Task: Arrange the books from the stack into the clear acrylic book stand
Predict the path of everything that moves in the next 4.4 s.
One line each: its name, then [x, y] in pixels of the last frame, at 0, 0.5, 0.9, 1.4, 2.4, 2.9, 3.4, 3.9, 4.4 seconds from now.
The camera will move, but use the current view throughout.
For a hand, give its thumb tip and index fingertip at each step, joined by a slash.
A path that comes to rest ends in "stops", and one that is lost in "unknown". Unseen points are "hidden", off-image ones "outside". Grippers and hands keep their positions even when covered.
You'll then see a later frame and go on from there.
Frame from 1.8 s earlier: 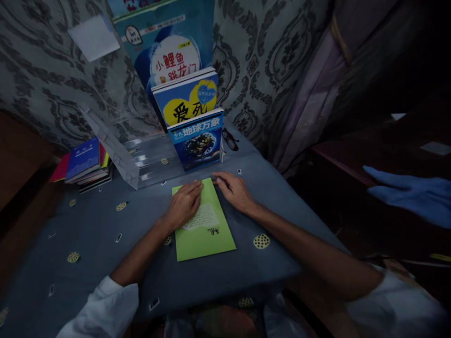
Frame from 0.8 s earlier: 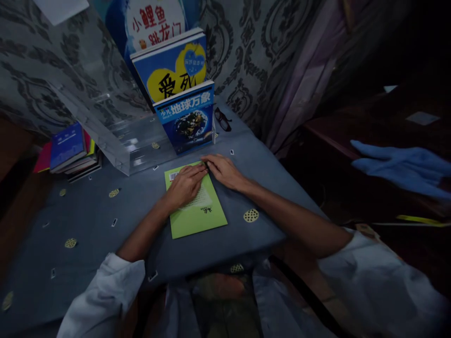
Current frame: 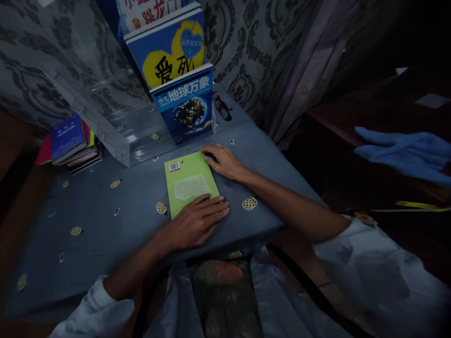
green book with girl illustration: [192, 188] [191, 184] [187, 174] [186, 172] [184, 171] [185, 172] [188, 171] stops
left hand: [217, 223]/[233, 211] [209, 214]/[229, 205] [202, 197]/[224, 189] [198, 203]/[219, 191] [168, 217]/[180, 204] [169, 184]/[172, 170] [168, 168]/[171, 159] [169, 171]/[172, 162] [172, 158]/[172, 155]
right hand: [205, 157]/[196, 153] [204, 161]/[196, 157] [204, 162]/[195, 159] [202, 166]/[195, 161] [196, 212]/[182, 190] [198, 194]/[188, 175] [188, 168]/[185, 153] [190, 175]/[187, 158] [188, 164]/[184, 154]

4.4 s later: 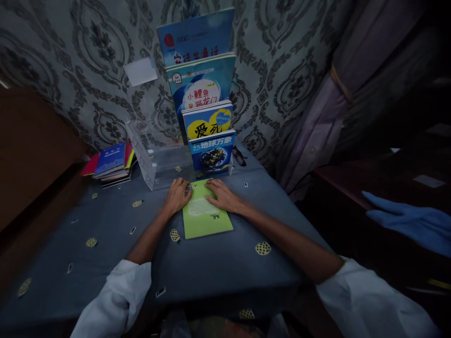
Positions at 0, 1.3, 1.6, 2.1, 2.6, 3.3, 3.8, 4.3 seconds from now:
left hand: [191, 189]/[191, 187] [176, 218]/[188, 220] [183, 219]/[179, 204] [187, 217]/[187, 214] [185, 201]/[188, 192] [206, 193]/[213, 187] [213, 192]/[220, 186] [215, 207]/[228, 202]
right hand: [205, 197]/[202, 187] [230, 222]/[226, 223] [219, 195]/[224, 201] [220, 208]/[219, 201] [216, 204]/[212, 196] [216, 205]/[211, 196] [221, 199]/[214, 189] [225, 191]/[218, 184]

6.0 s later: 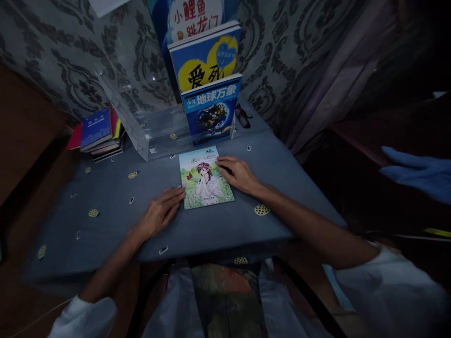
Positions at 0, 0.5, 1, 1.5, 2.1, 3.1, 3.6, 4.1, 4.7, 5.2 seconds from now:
green book with girl illustration: [204, 177] [205, 175] [195, 179] [189, 175] [191, 173] [201, 173] [201, 171] [202, 170] [202, 176] [201, 171]
left hand: [178, 204]/[189, 192] [222, 209]/[232, 201] [225, 209]/[221, 210] [214, 176]/[208, 173] [213, 171]/[208, 176] [191, 173]/[189, 167] [216, 191]/[216, 188] [217, 192]/[217, 187] [212, 158]/[214, 149] [213, 192]/[216, 176]
right hand: [219, 168]/[211, 164] [219, 168]/[211, 164] [219, 158]/[210, 154] [224, 157]/[215, 155] [231, 148]/[220, 143] [213, 160]/[203, 155] [218, 167]/[209, 162] [220, 191]/[211, 167] [220, 194]/[213, 163] [212, 185]/[206, 167]

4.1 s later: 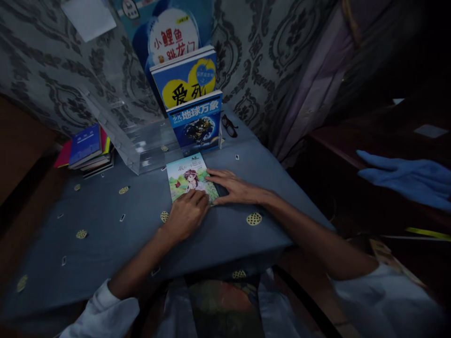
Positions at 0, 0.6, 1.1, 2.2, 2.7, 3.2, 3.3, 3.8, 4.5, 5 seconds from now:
green book with girl illustration: [192, 182] [193, 187] [192, 183] [197, 184] [197, 185] [197, 165] [201, 170] [195, 116] [196, 130] [198, 130]
left hand: [208, 204]/[208, 198] [202, 169]/[203, 160] [204, 204]/[207, 187] [183, 180]/[177, 169] [182, 177]/[181, 174] [174, 176]/[181, 159] [176, 180]/[183, 161] [169, 135]/[173, 132] [176, 136]/[174, 136] [176, 136]/[176, 140]
right hand: [211, 203]/[201, 178] [211, 205]/[203, 174] [202, 197]/[196, 178] [197, 189]/[197, 177] [201, 187]/[201, 171] unknown

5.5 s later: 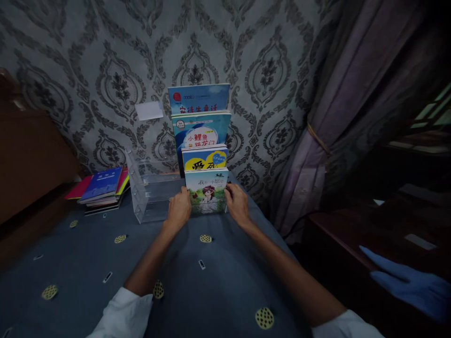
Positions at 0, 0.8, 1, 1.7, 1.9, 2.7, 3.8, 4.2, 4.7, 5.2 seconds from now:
left hand: [187, 193]/[187, 196] [188, 194]/[186, 196] [188, 194]/[186, 198] [187, 195]/[186, 197] [187, 195]/[186, 197] [187, 199]/[185, 199] [135, 220]/[135, 225] [111, 195]/[106, 186] [108, 197]/[112, 188] [104, 197]/[108, 190]
right hand: [226, 190]/[221, 188] [226, 190]/[222, 189] [225, 191]/[223, 189] [224, 194]/[223, 190] [225, 194]/[223, 189] [225, 195]/[224, 188] [206, 230]/[209, 230] [202, 233]/[202, 234] stops

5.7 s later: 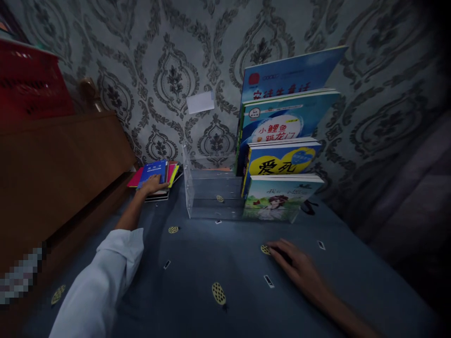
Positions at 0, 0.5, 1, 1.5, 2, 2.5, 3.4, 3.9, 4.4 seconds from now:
thin blue booklet: [154, 174] [149, 173] [149, 174] [146, 178] [170, 232] [169, 235] [170, 262] [181, 270] [190, 263]
left hand: [169, 183]/[162, 177] [162, 184]/[155, 179] [145, 194]/[150, 178] [131, 198]/[140, 187] [141, 258]/[160, 245] [173, 217]/[172, 208] [176, 241]/[173, 227] [235, 259]/[226, 236] [181, 255]/[174, 241]
right hand: [270, 249]/[262, 248] [269, 248]/[263, 249] [270, 249]/[263, 249] [269, 249]/[263, 250] [269, 251]/[262, 251] [268, 252]/[262, 253] [267, 255]/[258, 254] [267, 257]/[260, 260] [268, 260]/[261, 261]

